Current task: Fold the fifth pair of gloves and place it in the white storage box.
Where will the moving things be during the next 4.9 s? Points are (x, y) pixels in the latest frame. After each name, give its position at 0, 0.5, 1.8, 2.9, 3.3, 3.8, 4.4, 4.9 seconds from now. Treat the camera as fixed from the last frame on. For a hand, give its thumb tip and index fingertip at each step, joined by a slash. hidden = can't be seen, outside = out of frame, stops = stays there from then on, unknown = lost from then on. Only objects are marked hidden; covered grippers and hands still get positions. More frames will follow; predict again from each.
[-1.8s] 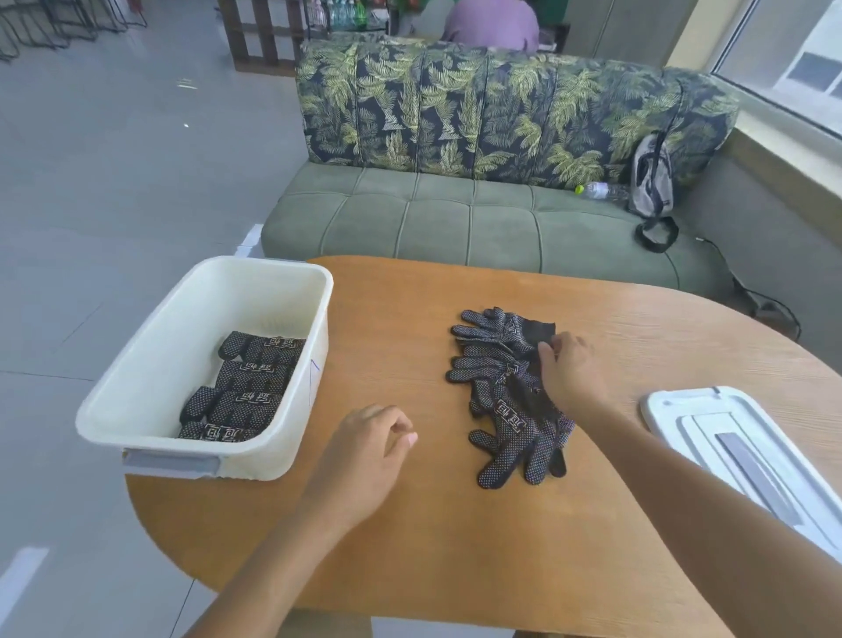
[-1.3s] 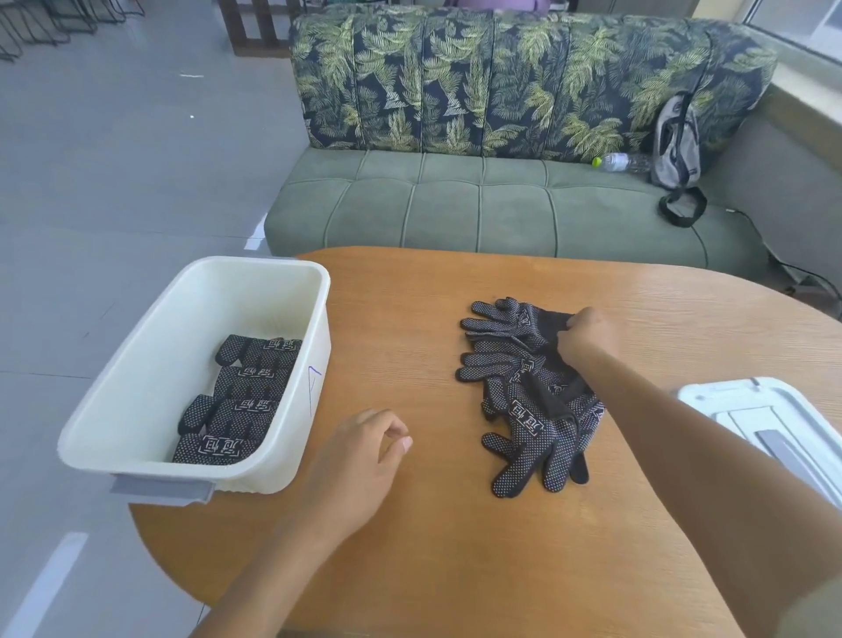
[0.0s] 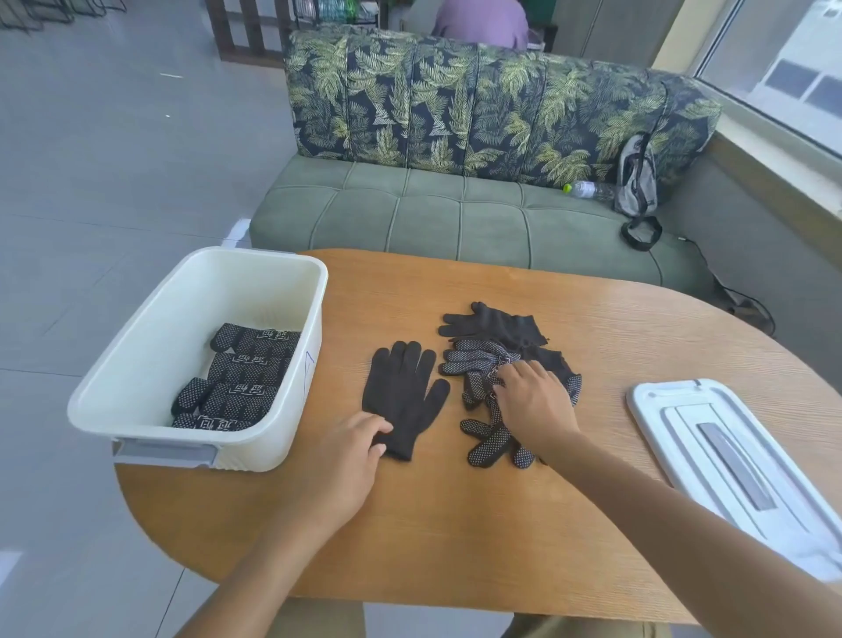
black dotted work glove: (501, 421) (508, 403) (506, 320) (501, 293) (448, 317) (385, 336) (384, 399) (382, 409)
left hand: (381, 439)/(391, 423) (381, 470)/(387, 450) (378, 475)/(383, 459) (381, 484)/(382, 467) (373, 474)/(377, 462) (372, 474)/(380, 460) (369, 443)/(376, 421) (364, 471)/(371, 444)
right hand: (500, 386)/(506, 383) (536, 369)/(539, 355) (533, 289)/(527, 281) (523, 242)/(528, 252) (461, 284)/(469, 283) (414, 338)/(403, 337) (414, 451)/(393, 430) (421, 460)/(401, 443)

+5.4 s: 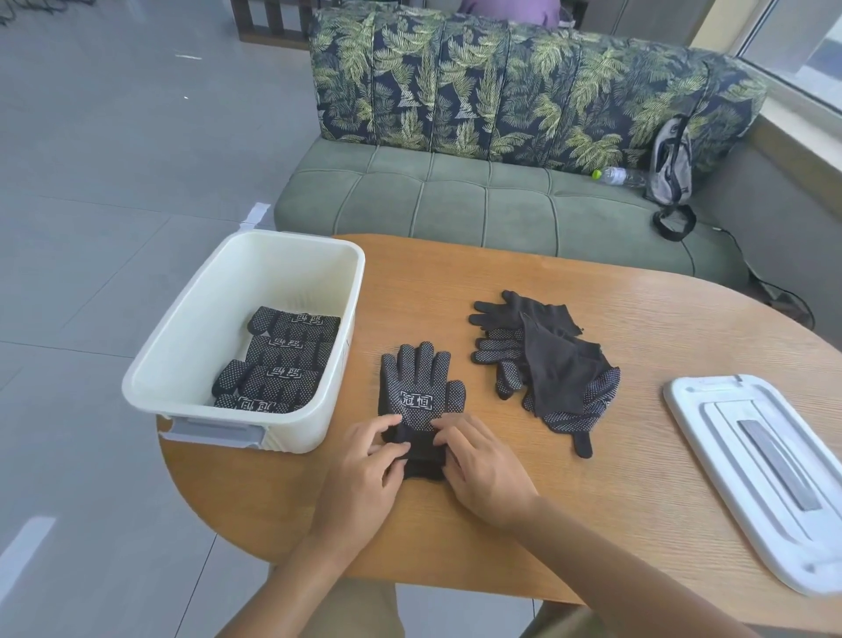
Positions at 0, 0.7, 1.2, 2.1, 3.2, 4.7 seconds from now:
black dotted work glove: (413, 434) (416, 435) (416, 424) (414, 414) (408, 420) (409, 402)
left hand: (400, 464)/(409, 449) (407, 475)/(405, 455) (394, 476)/(404, 445) (404, 415)/(385, 432) (402, 453)/(404, 418) (411, 426)/(401, 400)
right hand: (452, 455)/(442, 444) (434, 483)/(431, 455) (435, 455)/(432, 450) (434, 417)/(446, 423) (447, 446)/(436, 429) (448, 422)/(436, 404)

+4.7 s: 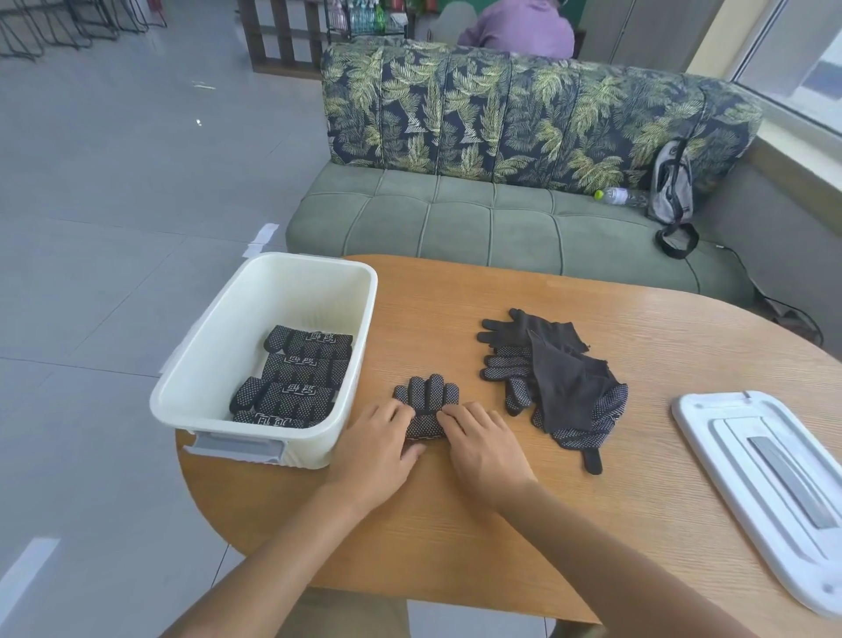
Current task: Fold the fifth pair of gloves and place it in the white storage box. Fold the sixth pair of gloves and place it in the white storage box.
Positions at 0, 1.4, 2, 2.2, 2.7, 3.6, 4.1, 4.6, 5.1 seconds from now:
black dotted work glove: (426, 417) (437, 424) (440, 426) (442, 424) (428, 353) (271, 351) (276, 405) (282, 393) hidden
black dotted work glove: (426, 410) (436, 420) (440, 422) (442, 420) (428, 348) (273, 348) (278, 403) (284, 391) (290, 393)
left hand: (422, 442)/(412, 416) (421, 407)/(412, 393) (408, 415)/(410, 402) (407, 410)/(413, 401) (390, 332)/(400, 323) (243, 343)/(259, 333) (250, 419)/(249, 417) (277, 397)/(273, 386) (367, 337)/(355, 339)
right hand: (459, 439)/(446, 421) (441, 415)/(456, 392) (443, 412)/(447, 400) (445, 410)/(444, 394) (437, 337)/(435, 326) (291, 345)/(295, 342) (293, 426)/(304, 414) (284, 404)/(298, 388) (438, 314)/(438, 310)

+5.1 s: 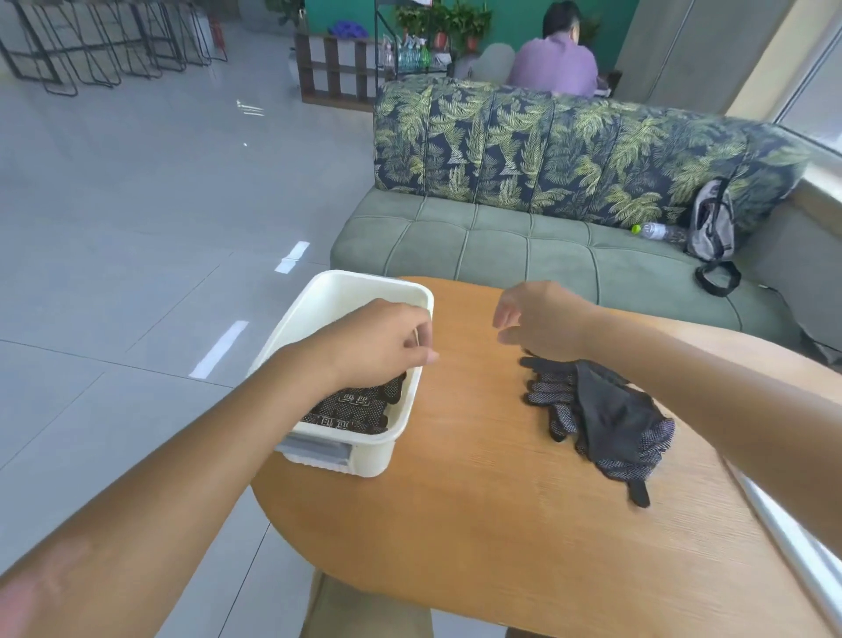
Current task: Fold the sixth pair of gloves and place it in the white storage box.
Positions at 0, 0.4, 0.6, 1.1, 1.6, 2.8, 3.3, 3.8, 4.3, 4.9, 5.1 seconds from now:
black dotted work glove: (614, 413) (614, 413) (605, 410) (598, 377) (528, 360) (499, 447) stops
black dotted work glove: (553, 367) (553, 367) (553, 367) (553, 367) hidden (571, 361) (557, 317) (526, 341) (489, 426) (487, 429) (486, 434)
left hand: (437, 353)/(425, 354) (548, 383)/(533, 385) (565, 408)/(551, 412) (547, 419)/(534, 426) (482, 349)/(477, 356) (492, 456)/(500, 439) (488, 467)/(493, 454) (473, 458)/(477, 446) (460, 466)/(469, 418) (463, 462)/(475, 455) (457, 473)/(471, 467)
right hand: (498, 335)/(498, 332) (617, 380)/(615, 386) (608, 442)/(615, 426) (605, 390)/(612, 391) (528, 353)/(536, 353) (601, 363)/(625, 365) (579, 282)/(579, 290) (539, 302)/(542, 306) (487, 476)/(487, 474) (503, 474)/(492, 459) (505, 482)/(489, 474)

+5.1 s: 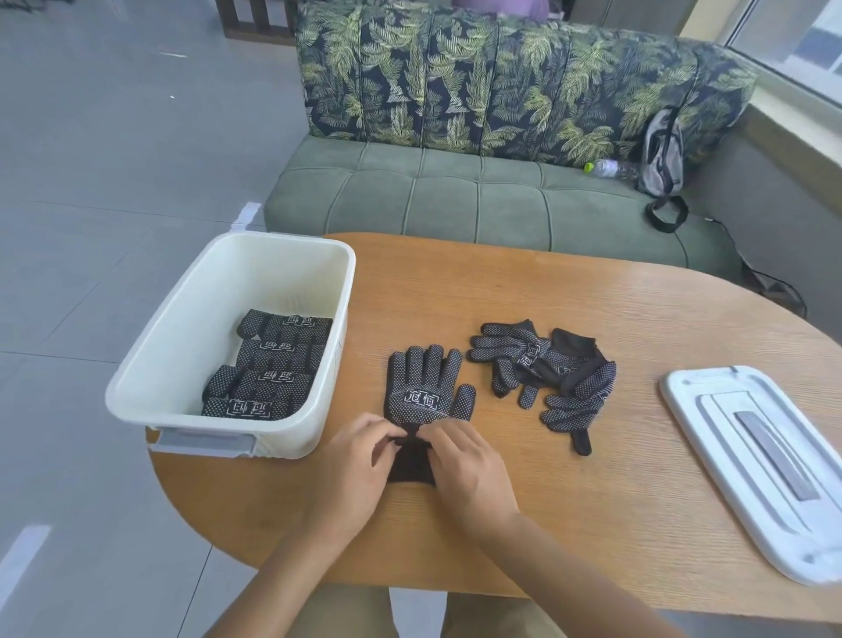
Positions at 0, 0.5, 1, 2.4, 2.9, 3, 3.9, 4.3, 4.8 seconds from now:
black dotted work glove: (410, 454) (410, 454) (420, 424) (419, 419) (419, 419) (420, 428) (418, 416) stops
left hand: (392, 444)/(405, 436) (383, 463)/(395, 458) (412, 482)/(413, 451) (404, 425)/(390, 420) (413, 467)/(406, 431) (405, 472)/(403, 438) (409, 411)/(393, 408) (407, 416)/(406, 401) (410, 445)/(404, 400)
right hand: (443, 448)/(426, 441) (420, 482)/(425, 451) (438, 457)/(440, 461) (444, 435)/(441, 421) (445, 449)/(439, 433) (445, 455)/(439, 440) (440, 412)/(448, 409) (442, 426)/(440, 412) (449, 439)/(439, 417)

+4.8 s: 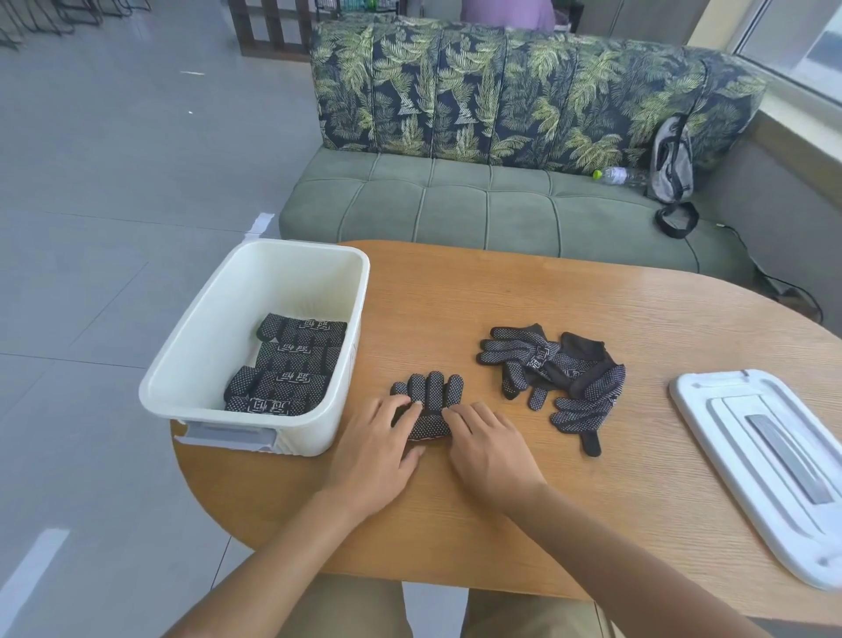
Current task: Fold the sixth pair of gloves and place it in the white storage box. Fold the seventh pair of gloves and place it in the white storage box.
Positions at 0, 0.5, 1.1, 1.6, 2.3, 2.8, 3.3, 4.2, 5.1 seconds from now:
black dotted work glove: (429, 413) (429, 440) (431, 417) (434, 419) (436, 415) (408, 331) (292, 317) (283, 364) hidden
black dotted work glove: (429, 406) (429, 434) (431, 413) (434, 415) (436, 411) (408, 327) (292, 313) (283, 360) hidden
left hand: (421, 445)/(416, 401) (419, 470)/(419, 431) (419, 403)/(403, 415) (422, 405)/(413, 391) (411, 402)/(408, 397) (392, 310)/(390, 305) (273, 302)/(275, 294) (271, 375)/(264, 371) (411, 331)/(396, 333)
right hand: (460, 439)/(449, 418) (461, 471)/(449, 441) (439, 405)/(452, 407) (435, 412)/(436, 387) (436, 406)/(445, 393) (416, 317)/(417, 311) (304, 303)/(322, 303) (282, 379)/(301, 355) (476, 306)/(480, 301)

